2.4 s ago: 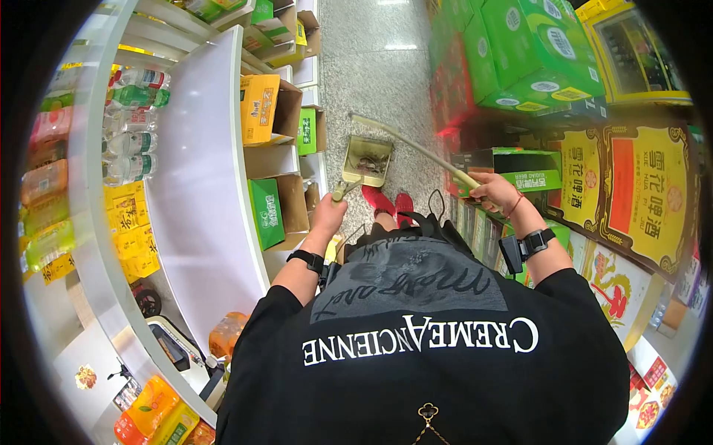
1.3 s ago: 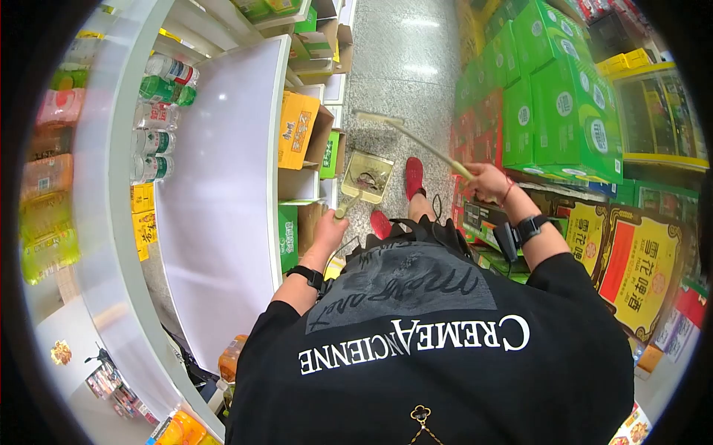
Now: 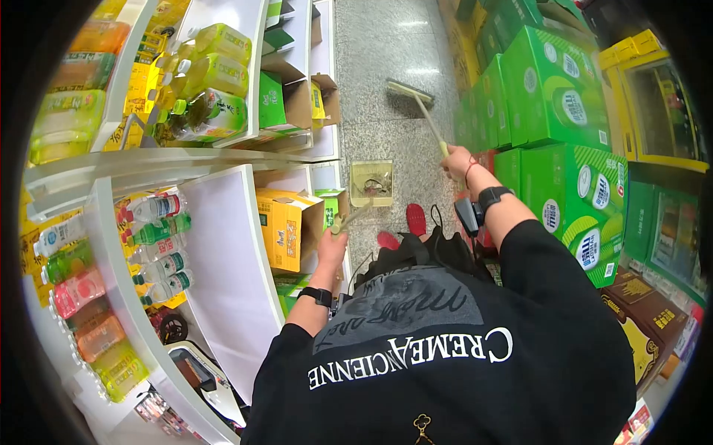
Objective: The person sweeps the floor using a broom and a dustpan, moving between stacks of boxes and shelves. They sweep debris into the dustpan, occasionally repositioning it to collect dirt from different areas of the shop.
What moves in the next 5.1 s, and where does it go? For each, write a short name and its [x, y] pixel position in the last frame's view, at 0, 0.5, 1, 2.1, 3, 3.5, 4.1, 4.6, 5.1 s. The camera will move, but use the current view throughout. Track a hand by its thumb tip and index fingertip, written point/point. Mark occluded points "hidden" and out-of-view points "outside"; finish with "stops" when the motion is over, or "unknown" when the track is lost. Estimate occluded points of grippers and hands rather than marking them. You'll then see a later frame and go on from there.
pale green long-handled broom: [428, 118] [404, 170] [432, 116] [439, 41] [411, 10] [411, 23] [392, 7] [391, 2] outside
pale green long-handled dustpan: [370, 187] [362, 174] [354, 164] [358, 107] [367, 60] [353, 53] [343, 46] [342, 29] [351, 6]
left hand: [345, 235]/[341, 233] [344, 213]/[340, 209] [336, 199]/[331, 195] [330, 139]/[326, 139] [344, 83]/[339, 86] [335, 80]/[331, 83] [325, 72]/[321, 74] [320, 55]/[318, 59] [327, 28]/[325, 32]
right hand: [439, 164]/[439, 154] [453, 213]/[446, 194] [451, 162]/[451, 153] [452, 77]/[454, 74] [451, 29]/[447, 28] [434, 46]/[433, 44] [434, 22]/[435, 21] [417, 17]/[418, 15] outside

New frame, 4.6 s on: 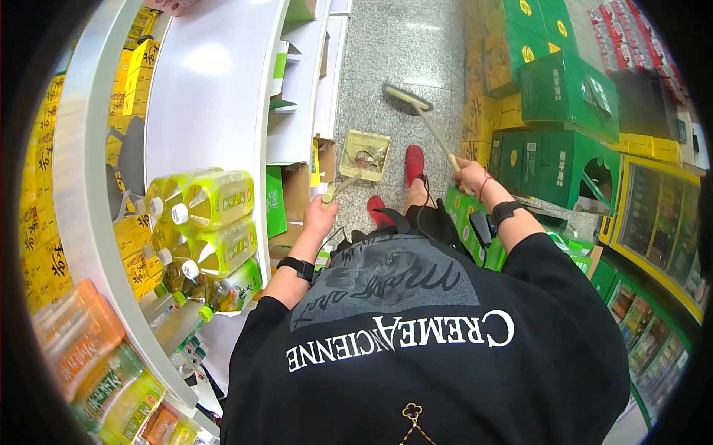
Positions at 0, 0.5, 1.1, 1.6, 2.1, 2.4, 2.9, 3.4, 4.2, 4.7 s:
pale green long-handled broom: [430, 127] [428, 81] [434, 72] [470, 35] [463, 26] [441, 12] outside outside outside outside
pale green long-handled dustpan: [363, 158] [379, 115] [398, 88] [400, 53] [391, 27] [393, 17] [396, 1] outside outside outside
left hand: [336, 204]/[331, 199] [347, 162]/[342, 161] [360, 125]/[356, 126] [362, 75]/[357, 77] [357, 43]/[351, 46] [361, 31]/[355, 34] [363, 15]/[357, 19] outside outside outside
right hand: [453, 175]/[454, 157] [480, 119]/[469, 105] [472, 107]/[460, 95] [503, 79]/[496, 68] [480, 53]/[477, 51] [487, 40]/[480, 37] [476, 5]/[474, 5] outside outside outside

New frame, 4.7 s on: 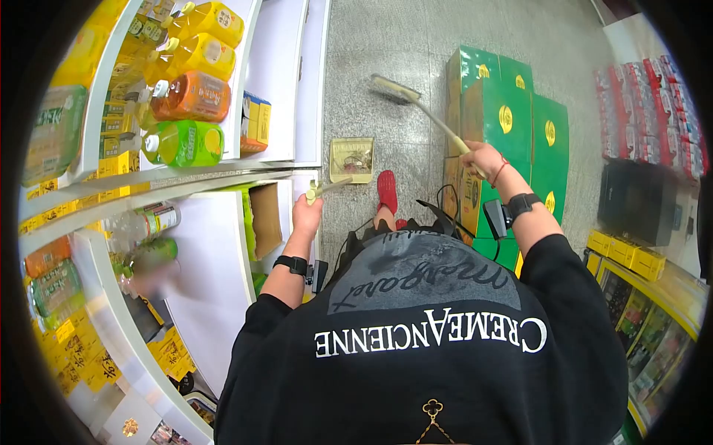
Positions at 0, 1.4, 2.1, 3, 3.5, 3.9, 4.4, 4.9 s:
pale green long-handled broom: [432, 116] [429, 28] outside outside outside outside outside outside
pale green long-handled dustpan: [350, 162] [364, 62] [372, 24] outside outside outside outside outside
left hand: [319, 201]/[316, 198] [334, 90]/[330, 93] [339, 43]/[334, 48] [334, 1]/[329, 6] outside outside outside outside
right hand: [460, 158]/[456, 147] [451, 47]/[446, 47] [476, 1]/outside outside outside outside outside outside

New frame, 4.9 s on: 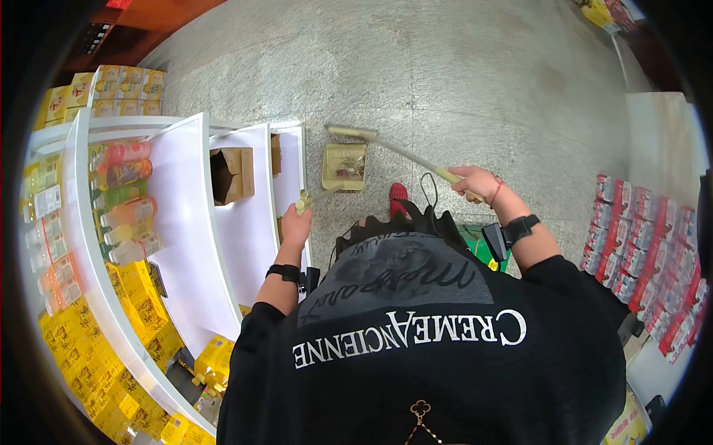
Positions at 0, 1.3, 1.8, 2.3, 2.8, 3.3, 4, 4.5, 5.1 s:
pale green long-handled broom: [403, 152] [490, 108] [538, 148] [571, 169] [581, 185] [587, 165] [594, 165] [615, 193] [620, 220]
pale green long-handled dustpan: [343, 169] [404, 80] [476, 95] [523, 119] [543, 121] [555, 115] [572, 115] [592, 136] [614, 177]
left hand: [309, 211]/[306, 210] [362, 96]/[356, 93] [437, 101]/[429, 96] [495, 109]/[485, 103] [522, 110]/[514, 103] [536, 103]/[528, 97] [554, 105]/[548, 98] [580, 126]/[573, 119] [608, 169]/[604, 161]
right hand: [455, 189]/[447, 173] [516, 167]/[516, 160] [540, 183]/[539, 180] [577, 226]/[572, 216] [574, 211]/[572, 209] [598, 216]/[591, 208] [596, 205]/[592, 201] [616, 236]/[611, 232] [615, 246]/[613, 244]

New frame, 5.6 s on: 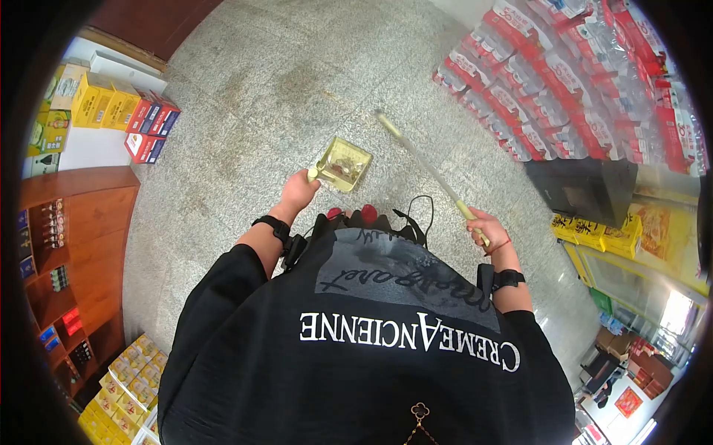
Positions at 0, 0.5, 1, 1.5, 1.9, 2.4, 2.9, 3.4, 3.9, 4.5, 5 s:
pale green long-handled broom: [423, 165] [432, 144] [387, 118] [448, 93] [421, 82] [454, 46] [438, 57] [445, 52] [428, 85] [480, 104] [516, 139]
pale green long-handled dustpan: [343, 166] [331, 128] [329, 109] [339, 96] [360, 82] [378, 75] [383, 76] [384, 71] [378, 86] [398, 99] [453, 130]
left hand: [317, 182]/[310, 179] [312, 150]/[305, 147] [306, 133]/[300, 133] [307, 121]/[301, 121] [327, 106]/[321, 108] [346, 99]/[338, 102] [354, 98]/[346, 102] [356, 97]/[348, 100] [347, 110]/[338, 112] [369, 122]/[360, 121] [424, 150]/[415, 150]
right hand: [469, 224]/[465, 211] [450, 177]/[451, 175] [436, 154]/[430, 149] [455, 120]/[457, 119] [463, 112]/[455, 108] [477, 74]/[472, 71] [469, 83]/[460, 80] [484, 74]/[474, 70] [459, 117]/[453, 111] [512, 143]/[507, 136] [533, 172]/[527, 165]

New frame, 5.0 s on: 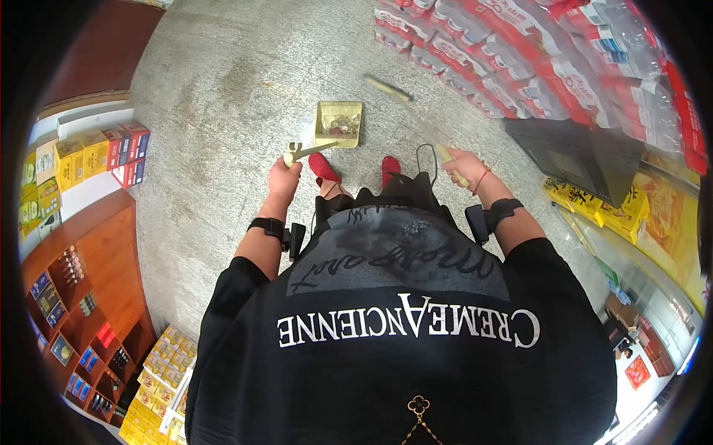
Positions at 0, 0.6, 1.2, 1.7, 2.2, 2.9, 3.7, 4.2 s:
pale green long-handled broom: [420, 121] [463, 133] [415, 191] [479, 187] [502, 196] [539, 183] [500, 242] [504, 254]
pale green long-handled dustpan: [338, 127] [357, 150] [356, 193] [368, 206] [424, 210] [453, 224] [444, 260] [448, 301]
left hand: [299, 165]/[294, 164] [323, 195]/[317, 192] [329, 231]/[321, 226] [343, 243]/[336, 237] [396, 247]/[388, 241] [429, 262]/[420, 258] [436, 296]/[427, 292] [443, 328]/[436, 325]
right hand: [445, 165]/[442, 153] [494, 184]/[491, 165] [451, 227]/[444, 210] [502, 233]/[500, 212] [520, 231]/[516, 218] [560, 220]/[555, 203] [542, 256]/[533, 242] [524, 265]/[521, 258]

